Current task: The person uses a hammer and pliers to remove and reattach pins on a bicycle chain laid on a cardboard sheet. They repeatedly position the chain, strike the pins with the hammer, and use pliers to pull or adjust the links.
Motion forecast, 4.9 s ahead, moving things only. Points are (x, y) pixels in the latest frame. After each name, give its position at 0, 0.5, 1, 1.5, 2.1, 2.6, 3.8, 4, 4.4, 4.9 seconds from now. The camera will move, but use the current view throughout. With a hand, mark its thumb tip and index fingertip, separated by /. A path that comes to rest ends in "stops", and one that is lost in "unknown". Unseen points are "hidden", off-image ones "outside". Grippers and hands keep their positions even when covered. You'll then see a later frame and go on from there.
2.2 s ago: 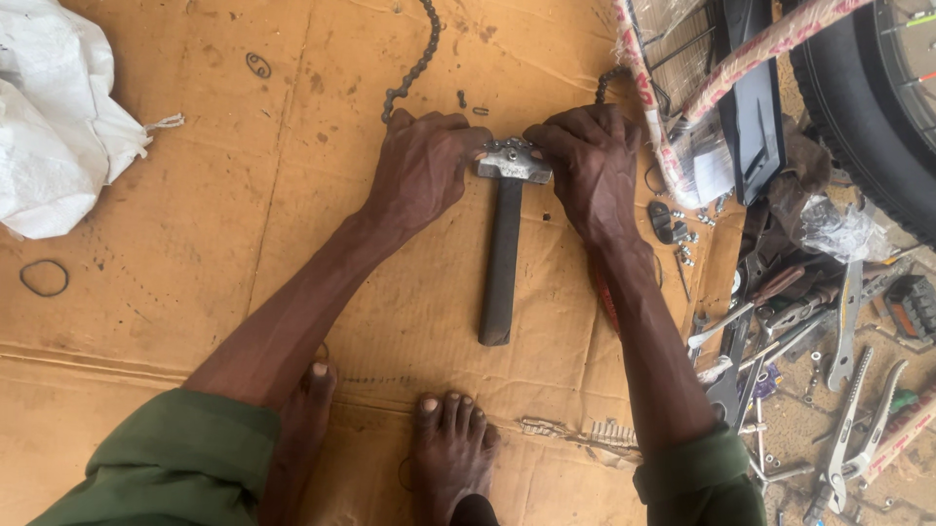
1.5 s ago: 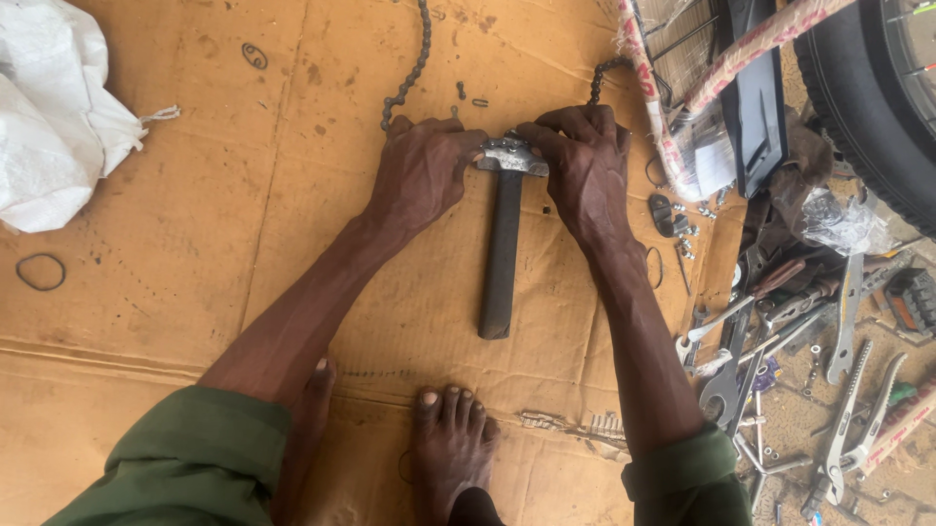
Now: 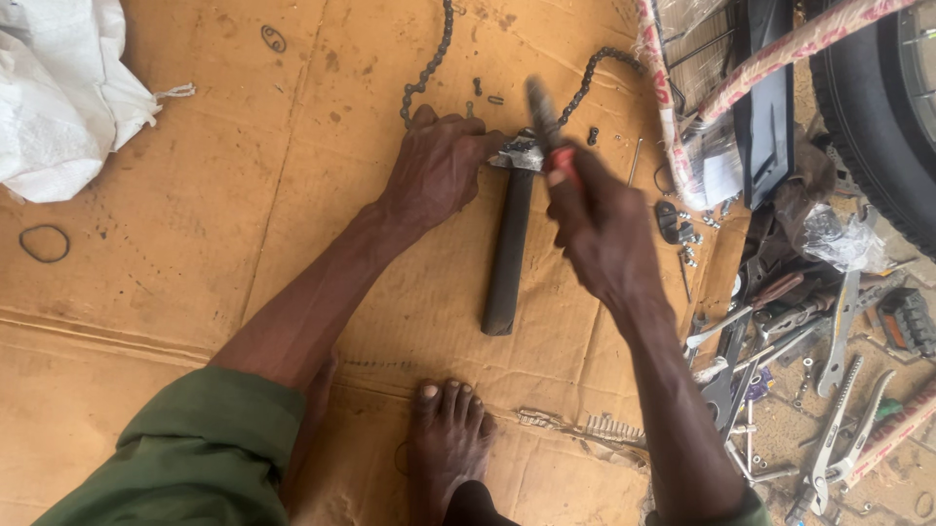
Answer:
red-handled pliers: (560, 158) (560, 159) (550, 165) (565, 162) (566, 163) (558, 168) (622, 267) stops
dark metal bicycle chain: (414, 92) (416, 87) (417, 86) (417, 89) (418, 91) (419, 92) (425, 100) (425, 97) (407, 70) (397, 88)
left hand: (469, 158)/(497, 144) (468, 157)/(494, 147) (468, 156)/(496, 143) (468, 159)/(493, 150) (467, 162)/(492, 150) (469, 160)/(493, 152) (516, 157)/(516, 142) (529, 147)/(532, 137) (514, 131)/(516, 127) (498, 155)/(497, 150)
right hand: (555, 169)/(552, 146) (556, 168)/(545, 172) (553, 163)/(544, 156) (560, 174)/(552, 169) (560, 172)/(554, 158) (559, 175)/(554, 163) (548, 157)/(540, 138) (552, 154)/(548, 116) (553, 144)/(552, 87) (554, 162)/(554, 147)

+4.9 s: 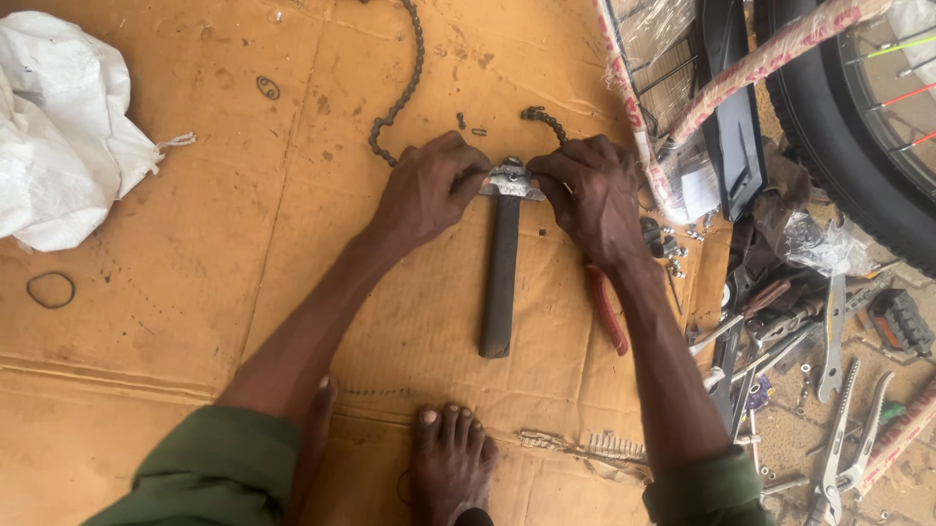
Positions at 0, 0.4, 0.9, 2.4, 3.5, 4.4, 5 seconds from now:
steel hammer with black handle: (502, 259) (502, 259) (502, 259) (502, 259) (502, 259) (567, 311) (601, 226)
dark metal bicycle chain: (383, 123) (380, 126) (376, 126) (374, 114) (496, 108) (451, 137) (451, 140)
left hand: (482, 180)/(481, 175) (481, 182)/(476, 176) (481, 185)/(481, 181) (497, 151)/(489, 154) (489, 172)/(532, 144) (495, 199)/(490, 194) (487, 188)/(488, 200)
right hand: (536, 183)/(534, 170) (534, 185)/(533, 172) (518, 197)/(521, 170) (530, 178)/(529, 162) (526, 194)/(518, 183) (547, 318)/(586, 285) (574, 230)/(609, 181)

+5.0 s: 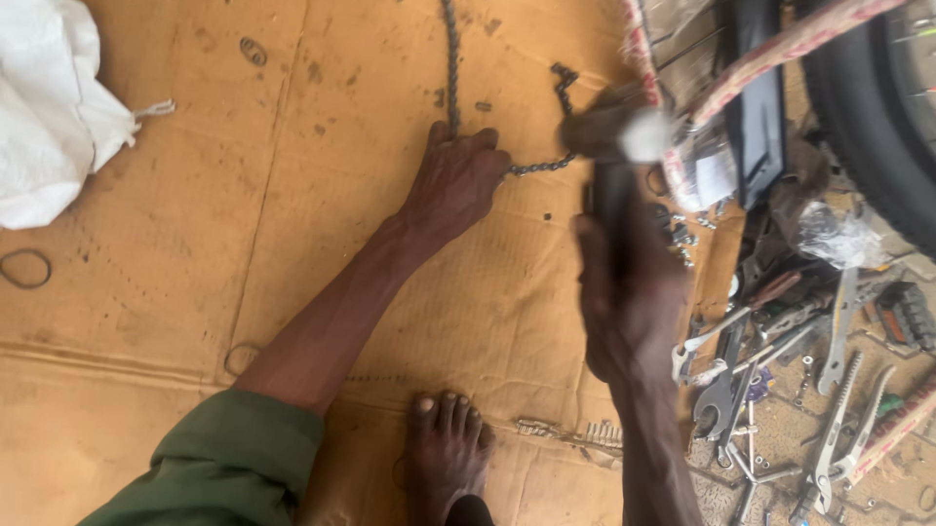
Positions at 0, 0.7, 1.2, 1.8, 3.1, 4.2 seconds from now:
steel hammer with black handle: (614, 219) (562, 300) (553, 323) stops
right hand: (586, 225)/(625, 171) (551, 280)/(553, 264) (652, 143)/(639, 110) (616, 124)/(612, 128) (606, 82)/(603, 76) (524, 163)/(523, 158)

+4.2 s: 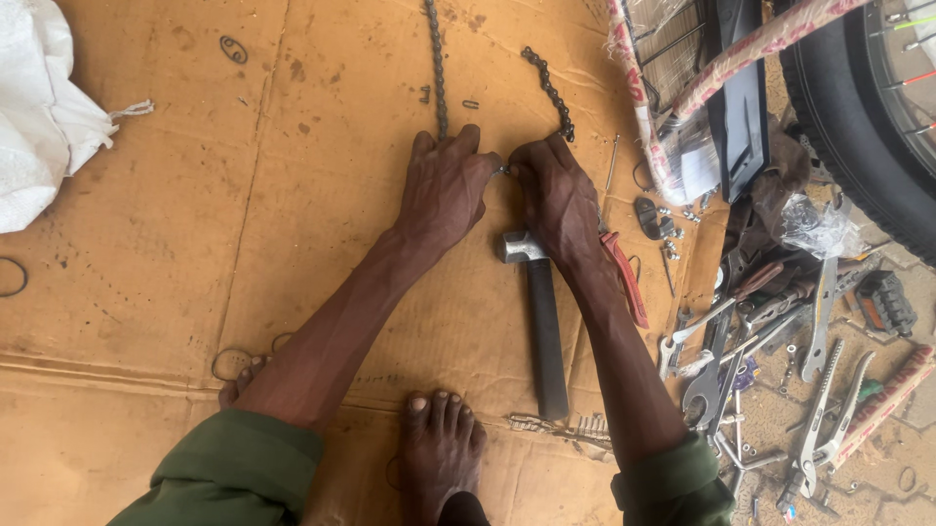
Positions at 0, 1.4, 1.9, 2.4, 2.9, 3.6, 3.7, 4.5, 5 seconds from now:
steel hammer with black handle: (543, 319) (543, 319) (543, 319) (543, 319) (581, 254) (563, 315) (566, 313) (556, 310) (556, 310)
right hand: (512, 159)/(510, 154) (504, 162)/(505, 149) (501, 161)/(503, 141) (514, 271)/(564, 237) (577, 214)/(569, 207) (543, 262)/(534, 268) (551, 263)/(560, 271) (609, 118)/(608, 120) (517, 161)/(516, 153)

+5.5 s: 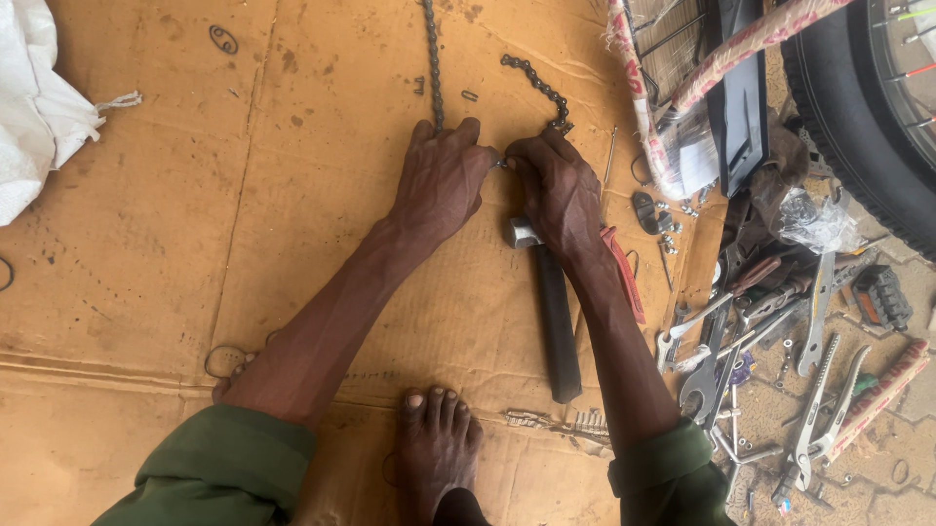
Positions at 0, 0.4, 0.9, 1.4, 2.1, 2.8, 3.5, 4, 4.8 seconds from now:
dark metal bicycle chain: (437, 113) (437, 113) (437, 113) (438, 114) (437, 109) (417, 108) (416, 107) (416, 106) (425, 106)
left hand: (468, 171)/(482, 170) (466, 169)/(476, 175) (466, 170)/(484, 167) (467, 171)/(476, 174) (465, 169)/(479, 163) (455, 168)/(460, 165) (457, 167)/(458, 163) (454, 163)/(462, 162) (448, 169)/(467, 163)
right hand: (511, 157)/(509, 152) (515, 158)/(512, 151) (508, 165)/(504, 152) (511, 165)/(512, 145) (513, 169)/(515, 160) (527, 181)/(523, 168) (514, 188)/(503, 166) (623, 150)/(610, 158) (609, 159)/(617, 158)

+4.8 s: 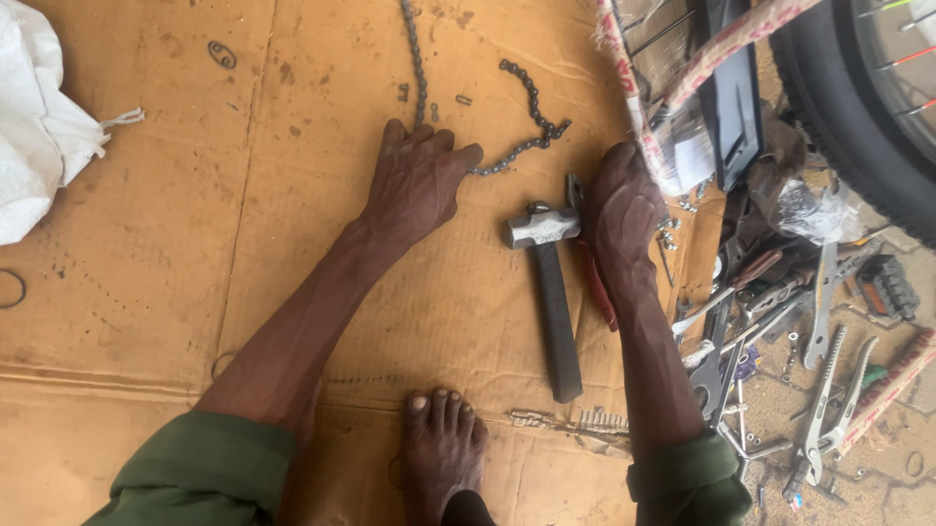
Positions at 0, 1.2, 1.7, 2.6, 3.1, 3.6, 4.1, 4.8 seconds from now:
steel hammer with black handle: (553, 302) (553, 302) (553, 302) (553, 302) (553, 302) (559, 288) (777, 253) (575, 309)
right hand: (604, 157)/(612, 155) (515, 165)/(514, 156) (510, 165)/(511, 157) (508, 167)/(511, 159) (525, 163)/(535, 147) (549, 266)/(559, 244) (645, 232)/(667, 200) (560, 275)/(577, 268)

